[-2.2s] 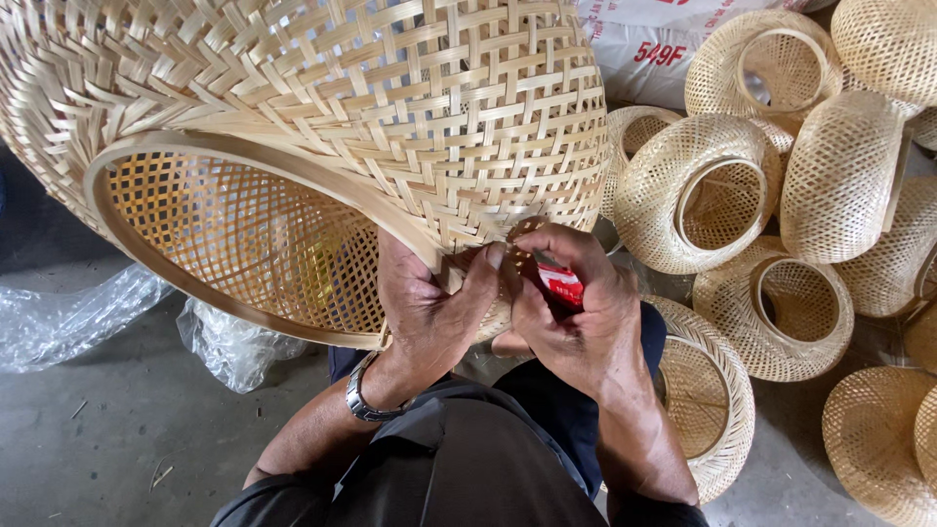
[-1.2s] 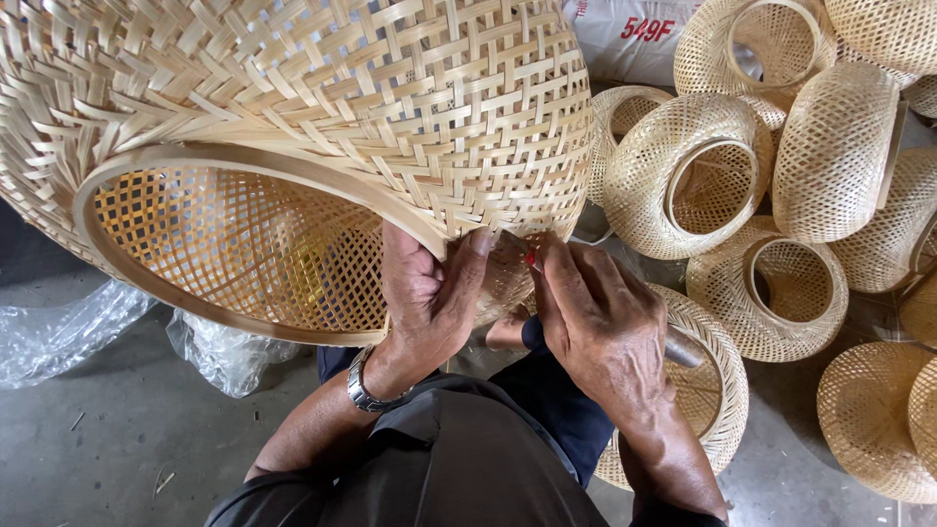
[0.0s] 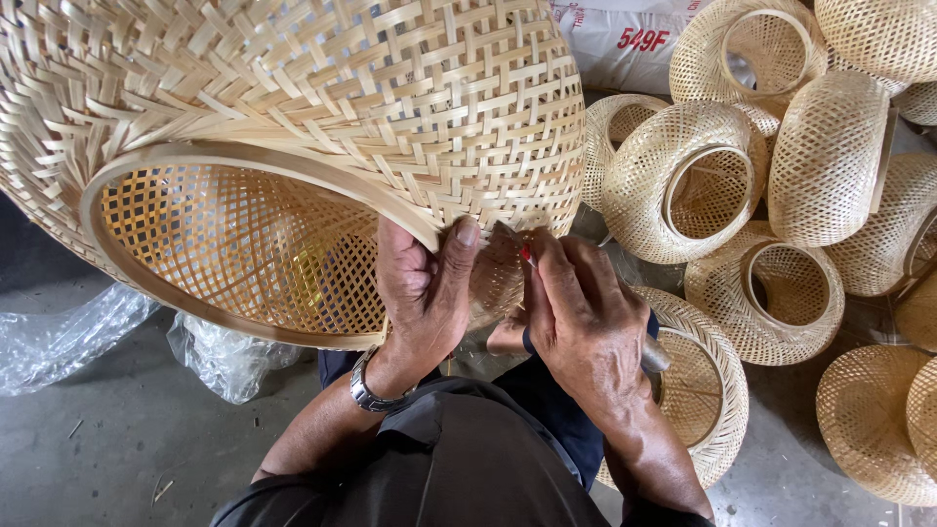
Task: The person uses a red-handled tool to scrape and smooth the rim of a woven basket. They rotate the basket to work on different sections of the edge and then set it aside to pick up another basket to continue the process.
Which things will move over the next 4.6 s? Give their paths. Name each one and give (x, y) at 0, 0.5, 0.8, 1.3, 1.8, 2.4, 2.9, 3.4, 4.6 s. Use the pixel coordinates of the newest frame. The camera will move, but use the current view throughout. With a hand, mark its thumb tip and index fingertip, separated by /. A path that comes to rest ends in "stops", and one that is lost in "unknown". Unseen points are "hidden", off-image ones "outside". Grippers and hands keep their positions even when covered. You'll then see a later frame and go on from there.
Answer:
large woven bamboo basket: (303, 143) (300, 143) (296, 144) (293, 146) (285, 149) (293, 149) (295, 148) (290, 147) (279, 145)
red-handled tool: (527, 253) (527, 246) (528, 245) (528, 246) (526, 260) (558, 281) (548, 272) (546, 262) (526, 261)
left hand: (468, 233)/(444, 200) (466, 231)/(443, 197) (463, 227)/(438, 198) (465, 229)/(442, 197) (472, 237)/(439, 203) (474, 244)/(437, 214) (476, 245)/(444, 213) (477, 242)/(443, 209) (469, 223)/(419, 165)
right hand: (530, 263)/(539, 232) (537, 260)/(548, 237) (537, 261)/(545, 241) (538, 258)/(544, 229) (530, 262)/(534, 240) (524, 266)/(540, 247) (515, 262)/(527, 230) (522, 265)/(526, 223) (529, 270)/(537, 263)

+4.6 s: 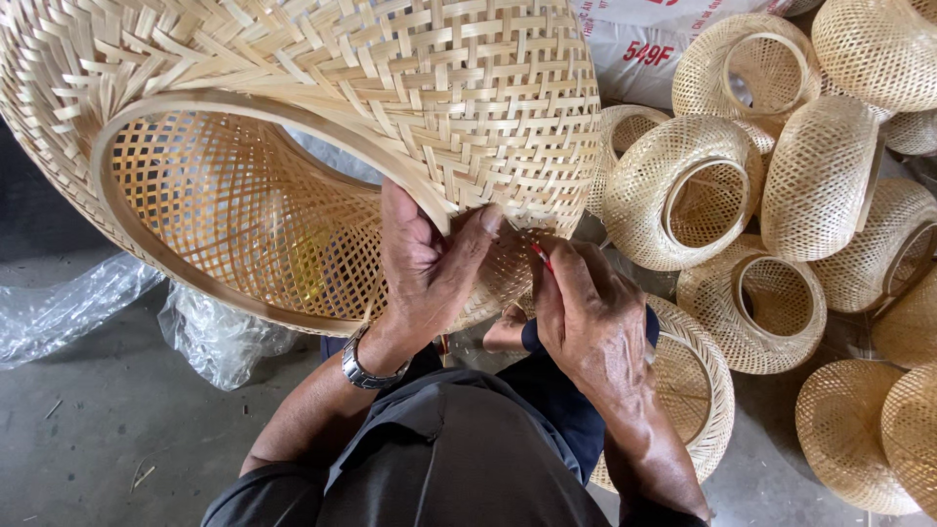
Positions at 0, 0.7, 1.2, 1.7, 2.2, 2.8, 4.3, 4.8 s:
red-handled tool: (542, 256) (536, 247) (534, 243) (541, 271) (530, 252) (527, 244) (530, 236) (530, 235)
left hand: (490, 216)/(445, 157) (495, 217)/(444, 161) (491, 215)/(447, 165) (471, 223)/(439, 177) (485, 221)/(451, 177) (493, 214)/(453, 171) (478, 207)/(468, 182) (477, 207)/(464, 178)
right hand: (543, 265)/(553, 258) (550, 267)/(553, 249) (539, 265)/(546, 244) (539, 279)/(547, 253) (536, 270)/(544, 246) (532, 259)/(543, 235) (531, 249)/(543, 228) (532, 249)/(546, 230)

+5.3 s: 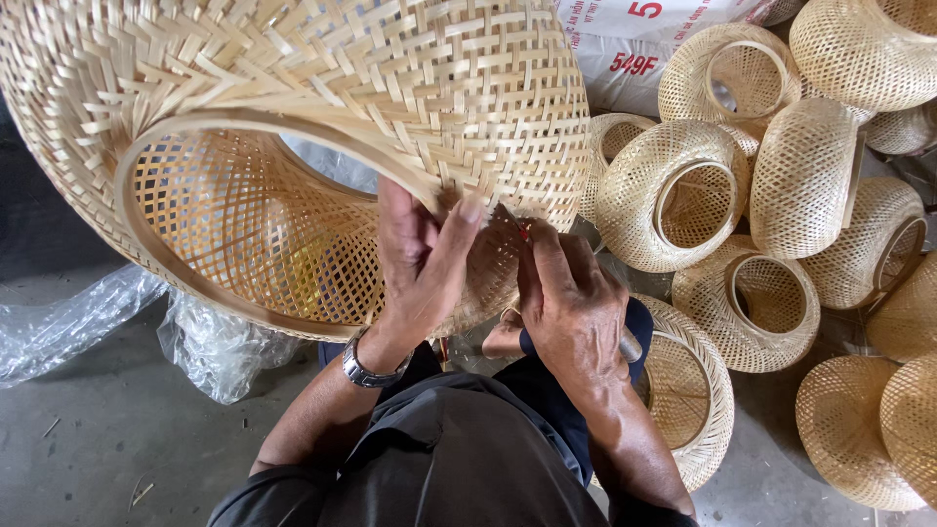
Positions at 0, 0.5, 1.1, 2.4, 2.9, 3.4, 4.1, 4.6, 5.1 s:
large woven bamboo basket: (309, 136) (309, 142) (311, 142) (321, 148) stops
red-handled tool: (526, 236) (526, 238) (528, 238) (537, 245) (541, 238) (541, 251) (539, 250) (536, 245) (534, 240)
left hand: (471, 201)/(448, 168) (482, 213)/(453, 178) (482, 213)/(449, 170) (488, 215)/(464, 194) (490, 216)/(463, 195) (489, 221)/(467, 197) (482, 216)/(460, 194) stops
right hand: (530, 249)/(539, 227) (529, 246)/(537, 233) (531, 252)/(545, 227) (542, 257)/(553, 235) (547, 251)/(559, 235) (546, 258)/(556, 240) (544, 259)/(552, 245) (539, 252)/(554, 231) (538, 251)/(556, 229)

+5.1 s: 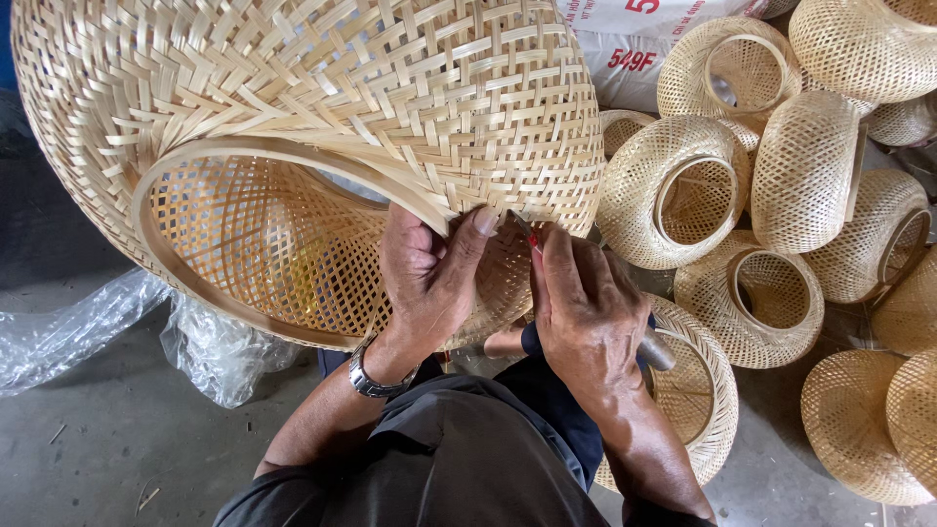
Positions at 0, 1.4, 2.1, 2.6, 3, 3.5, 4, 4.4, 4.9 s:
large woven bamboo basket: (318, 146) (288, 133) (295, 146) stops
left hand: (485, 222)/(460, 191) (449, 182)/(422, 154) (468, 201)/(443, 168) (470, 204)/(443, 170) (474, 202)/(447, 172) (475, 192)/(445, 166) (477, 209)/(431, 165) (483, 210)/(440, 173) (486, 203)/(445, 168)
right hand: (537, 253)/(554, 231) (586, 227)/(572, 225) (534, 250)/(539, 233) (527, 255)/(531, 230) (534, 250)/(539, 226) (532, 244)/(539, 219) (527, 245)/(530, 229) (526, 253)/(531, 228) (533, 238)/(541, 219)

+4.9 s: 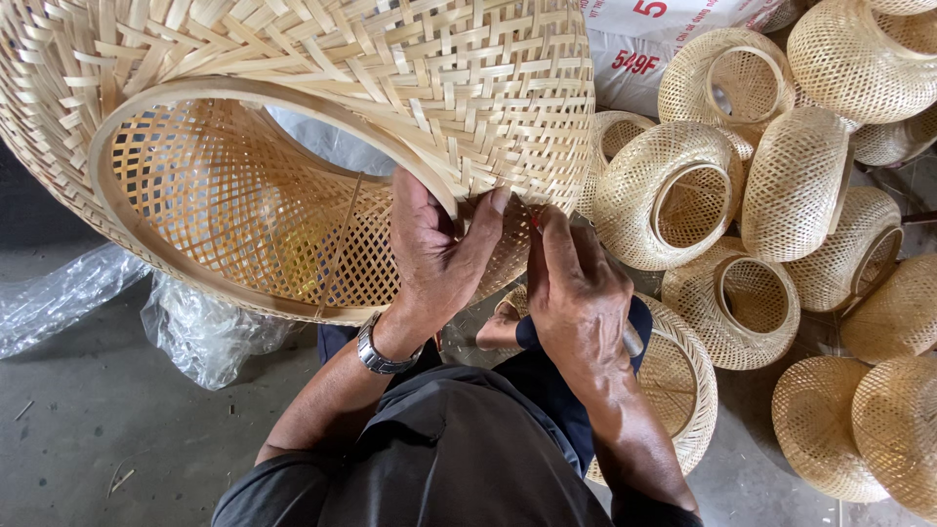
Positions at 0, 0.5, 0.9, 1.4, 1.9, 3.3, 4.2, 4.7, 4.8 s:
red-handled tool: (534, 221) (531, 225) (527, 220) (536, 232) (526, 223) (525, 221) (534, 232) (533, 251) (529, 242)
left hand: (499, 195)/(463, 156) (499, 199)/(459, 154) (499, 194)/(450, 150) (490, 197)/(440, 154) (492, 201)/(445, 158) (487, 210)/(452, 169) (475, 215)/(451, 193) (468, 191)/(454, 178) (466, 193)/(451, 178)
right hand: (542, 232)/(553, 213) (536, 238)/(548, 212) (533, 230)/(544, 204) (541, 246)/(547, 227) (531, 239)/(545, 207) (525, 236)/(539, 200) (545, 240)/(539, 214) (522, 255)/(545, 195) (520, 252)/(555, 183)

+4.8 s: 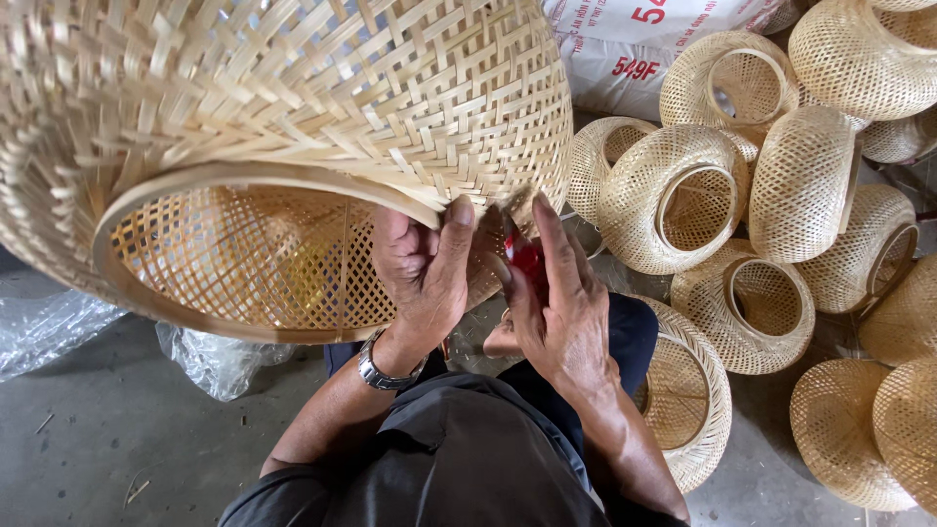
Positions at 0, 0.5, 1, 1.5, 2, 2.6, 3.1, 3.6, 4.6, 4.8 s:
large woven bamboo basket: (287, 149) (284, 148) (280, 147) (282, 143) (284, 144) (264, 136) (265, 136) (274, 142) stops
red-handled tool: (524, 256) (514, 243) (505, 240) (511, 236) (554, 261) (596, 287) (525, 232) (505, 253) (514, 231) (510, 229)
left hand: (460, 209)/(445, 194) (465, 207)/(450, 202) (464, 201)/(451, 194) (474, 201)/(463, 190) (476, 200)/(467, 188) (440, 187)/(423, 189) (441, 194)/(377, 149) (458, 217)/(398, 166) (470, 217)/(412, 164) (468, 216)/(410, 163)
right hand: (516, 266)/(549, 199) (498, 254)/(529, 183) (498, 241)/(509, 193) (495, 243)/(535, 176) (502, 237)/(511, 187) (650, 183)/(682, 133) (532, 247)/(524, 229) (507, 266)/(519, 230) (529, 237)/(534, 225) (524, 237)/(533, 218)

